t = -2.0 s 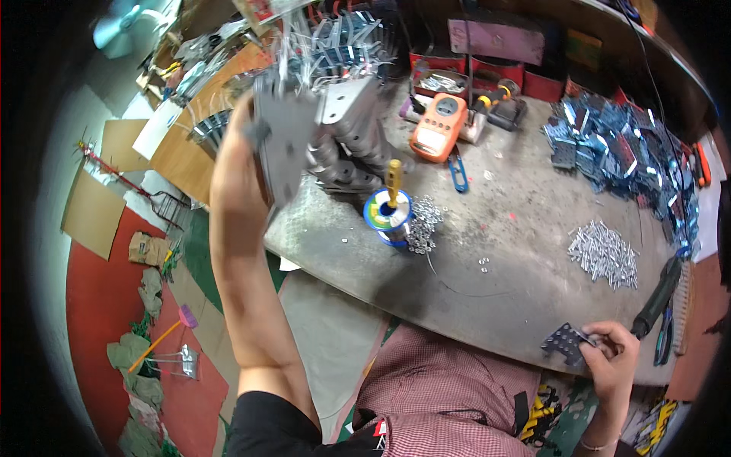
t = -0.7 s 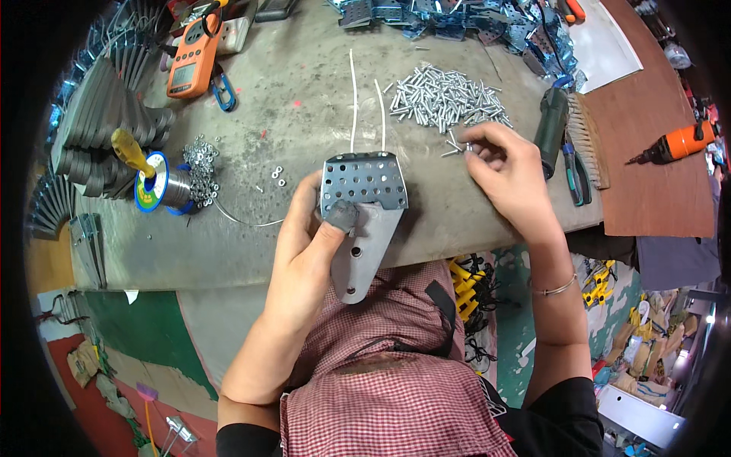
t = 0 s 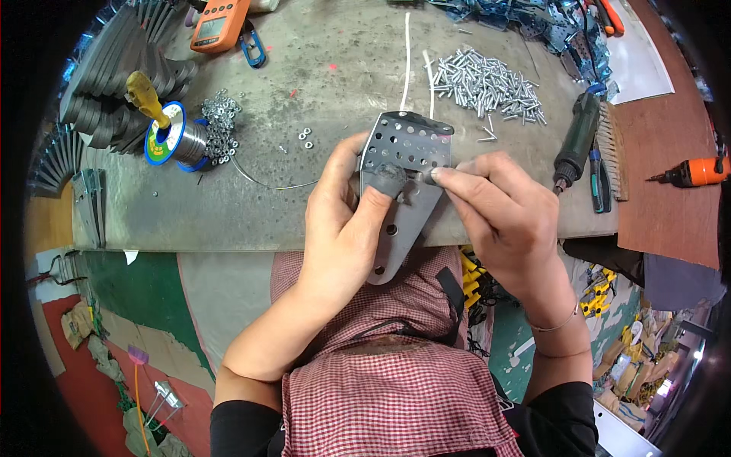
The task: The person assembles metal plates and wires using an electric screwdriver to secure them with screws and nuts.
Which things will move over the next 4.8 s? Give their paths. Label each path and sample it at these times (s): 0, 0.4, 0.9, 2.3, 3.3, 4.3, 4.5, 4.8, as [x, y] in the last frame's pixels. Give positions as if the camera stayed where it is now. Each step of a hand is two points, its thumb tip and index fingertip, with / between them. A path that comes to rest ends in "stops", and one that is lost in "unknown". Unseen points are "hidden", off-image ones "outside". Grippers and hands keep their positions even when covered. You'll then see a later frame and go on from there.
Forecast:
gray triangular metal plate with white wires: [399, 211] [399, 208] [407, 226] [424, 182] [425, 188] [415, 192] [420, 190] [413, 190]
perforated metal bracket: [408, 145] [407, 146] [416, 140] [434, 141] [442, 141] [420, 143] [426, 142] [416, 144]
perforated metal bracket: hidden hidden hidden [386, 153] [408, 140] [397, 138] stops
dark green electric screwdriver: [577, 139] [577, 139] [577, 139] [577, 139] [577, 139] [577, 134] [600, 143] [592, 165]
small silver screw: hidden [481, 172] [395, 164] hidden hidden hidden hidden hidden
left hand: [395, 176]/[382, 141] [382, 194]/[383, 141] [394, 216]/[383, 156] [350, 177]/[374, 129] [372, 132]/[377, 108] [422, 215]/[400, 159] [425, 207]/[401, 157] [415, 209]/[396, 155]
right hand: [459, 193]/[452, 176] [485, 178]/[486, 164] [415, 181]/[409, 162] [409, 209]/[450, 138] [407, 212]/[449, 142] [569, 140]/[593, 116] [594, 152]/[596, 138] [634, 147]/[612, 104]

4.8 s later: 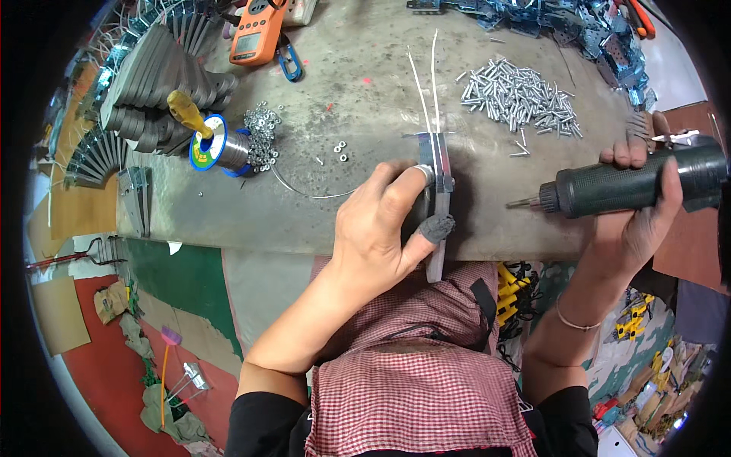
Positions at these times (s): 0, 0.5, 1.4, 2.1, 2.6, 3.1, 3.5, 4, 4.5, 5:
gray triangular metal plate with white wires: [441, 206] [442, 206] [452, 208] [446, 209] [449, 206] [386, 224] [445, 212] [431, 210] [453, 194] [451, 187]
perforated metal bracket: [445, 160] [448, 159] [464, 157] [456, 156] [460, 159] [388, 171] [446, 159] [430, 161] [473, 236] [477, 227]
perforated metal bracket: [426, 152] [429, 153] [441, 158] [433, 156] [438, 157] [367, 171] [431, 159] [415, 161] [452, 247] [458, 234]
dark green electric screwdriver: [623, 186] [574, 180] [567, 178] [569, 177] [576, 181] [606, 193] [578, 184] [564, 180] [573, 190] [566, 186]
left hand: [444, 224]/[424, 172] [448, 227]/[425, 171] [321, 188]/[329, 169] [386, 201]/[393, 175] [405, 200]/[410, 179] [361, 195]/[356, 179] [434, 215]/[412, 170] [430, 221]/[404, 171] [412, 261]/[436, 240] [338, 181]/[343, 168]
right hand: [667, 167]/[647, 118] [633, 172]/[610, 150] [623, 164]/[601, 148] [624, 166]/[601, 154] [642, 180]/[615, 163] [607, 179]/[576, 163] [637, 180]/[609, 162] [624, 167]/[600, 156] stops

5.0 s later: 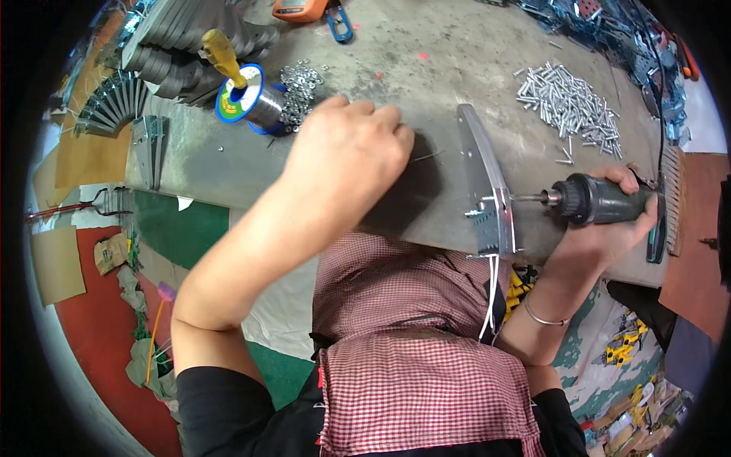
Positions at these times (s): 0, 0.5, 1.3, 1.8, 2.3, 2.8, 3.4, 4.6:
gray triangular metal plate with white wires: [487, 181] [488, 178] [465, 182] [470, 177] [255, 178] [153, 147] [134, 152] [134, 152]
perforated metal bracket: [507, 225] [507, 224] [481, 237] [484, 222] hidden hidden hidden hidden
perforated metal bracket: [487, 228] [487, 230] [466, 241] [282, 170] [185, 139] [145, 127] hidden hidden
dark green electric screwdriver: [601, 201] [601, 202] [600, 206] [663, 198] hidden hidden [652, 189] [652, 189]
gray triangular metal plate with white wires: hidden hidden hidden hidden hidden outside hidden [448, 226]
perforated metal bracket: hidden hidden hidden hidden hidden hidden [536, 214] [485, 185]
left hand: [378, 154]/[386, 141] [464, 211]/[461, 186] [441, 210]/[437, 206] [428, 201]/[484, 168] [246, 228]/[240, 117] [160, 155]/[134, 131] outside [472, 198]/[464, 149]
right hand: [653, 195]/[633, 180] [653, 196]/[635, 185] [658, 204]/[641, 193] [668, 207]/[669, 187] [602, 11]/outside [655, 53]/[650, 27] [561, 191]/[575, 194] [568, 166]/[574, 145]

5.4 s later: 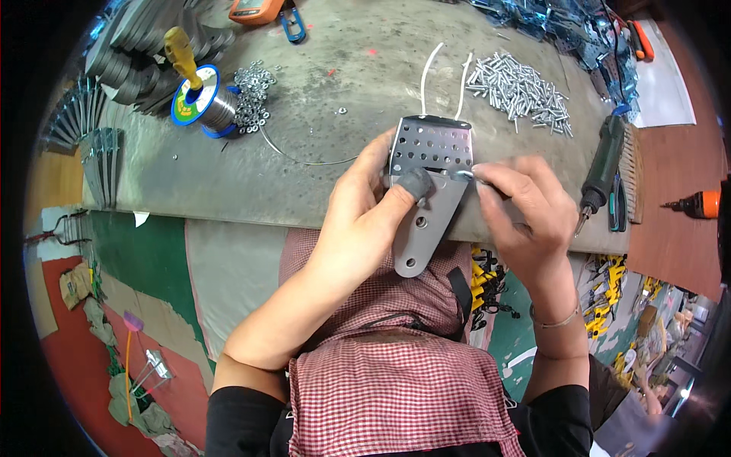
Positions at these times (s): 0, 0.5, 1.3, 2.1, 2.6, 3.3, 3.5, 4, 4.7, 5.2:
dark green electric screwdriver: [603, 162] [603, 162] [603, 162] [603, 162] [603, 162] [603, 162] [603, 162] [623, 164] [554, 164] [556, 164]
gray triangular metal plate with white wires: [426, 208] [430, 210] [427, 230] [451, 191] [424, 176] [439, 178] [438, 187] [430, 187] [422, 186] [428, 192]
perforated metal bracket: [433, 145] [439, 142] [447, 145] [490, 148] [448, 130] [445, 129] [442, 130] [447, 130] [442, 130] [444, 135]
perforated metal bracket: hidden hidden hidden hidden [395, 119] [425, 122] [420, 123] [430, 123] [425, 123] [425, 130]
left hand: [431, 176]/[415, 131] [425, 170]/[416, 137] [424, 214]/[417, 150] [425, 3]/outside [386, 128]/[388, 102] [431, 192]/[420, 140] [436, 198]/[419, 142] [440, 195]/[423, 142] [438, 200]/[415, 137] [418, 184]/[397, 129]
right hand: [486, 187]/[488, 172] [484, 191]/[482, 171] [447, 194]/[434, 161] [454, 210]/[507, 149] [415, 206]/[465, 135] [408, 224]/[461, 136] [556, 188]/[584, 146] [625, 165]/[614, 149] [608, 155]/[589, 141] [605, 153]/[584, 136]

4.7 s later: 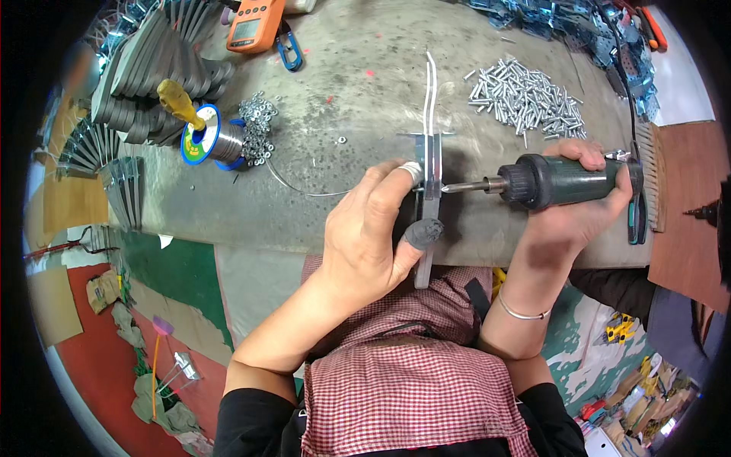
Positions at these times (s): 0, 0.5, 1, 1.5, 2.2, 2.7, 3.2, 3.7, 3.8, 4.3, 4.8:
gray triangular metal plate with white wires: [429, 208] [433, 211] [438, 208] [433, 209] [430, 210] [422, 214] [434, 196] [453, 181] stops
perforated metal bracket: [439, 158] [444, 159] [450, 157] [446, 157] [436, 160] [422, 164] [458, 145] [481, 220] [481, 217] [481, 219] [478, 224]
perforated metal bracket: [420, 152] [424, 156] [425, 157] [420, 154] [416, 156] [409, 161] [425, 143] [458, 229] stops
blue solder spool with yellow-handled tool: [212, 137] [212, 137] [212, 137] [212, 137] [212, 137] [212, 137] [212, 137] [212, 137] [212, 137] [213, 136] [194, 147]
left hand: [437, 229]/[410, 169] [416, 215]/[391, 161] [326, 164]/[336, 145] [404, 203]/[397, 179] [402, 206]/[403, 193] [415, 217]/[388, 172] [417, 238]/[398, 161] [337, 224]/[355, 192] [246, 168]/[214, 126] [216, 140]/[183, 112] [204, 160]/[169, 115]

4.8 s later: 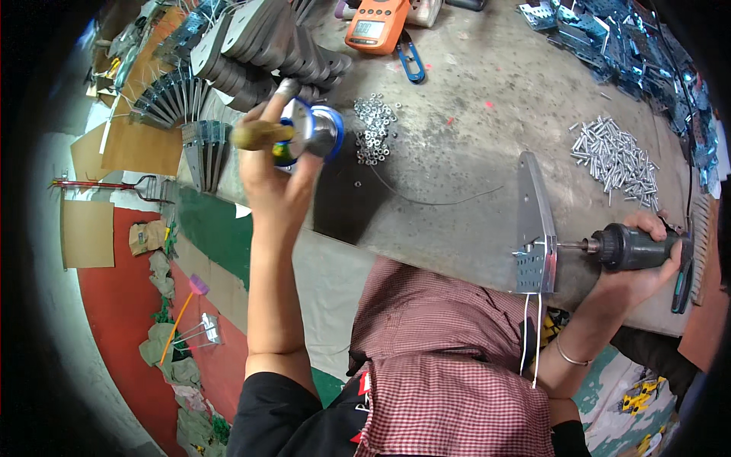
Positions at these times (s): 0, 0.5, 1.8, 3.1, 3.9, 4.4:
dark green electric screwdriver: [635, 248] [637, 244] [631, 248] [678, 241] hidden hidden
gray triangular metal plate with white wires: [536, 223] [537, 223] [545, 230] [481, 185] [163, 186] [191, 164]
perforated metal bracket: [551, 266] [557, 263] [537, 265] [481, 152] hidden hidden
perforated metal bracket: [530, 268] [536, 266] [520, 272] [457, 215] [223, 152] [176, 144]
blue solder spool with yellow-handled tool: [307, 131] [295, 147] stops
left hand: [313, 146]/[286, 93] [285, 166]/[293, 111] [497, 251]/[507, 225] [460, 207]/[465, 161] [172, 189]/[141, 181] [192, 161]/[162, 139]
right hand: [676, 239]/[661, 225] [674, 241]/[662, 215] [677, 243]/[663, 227] [684, 263]/[696, 242] [667, 60]/[673, 64] [636, 56]/[641, 59]

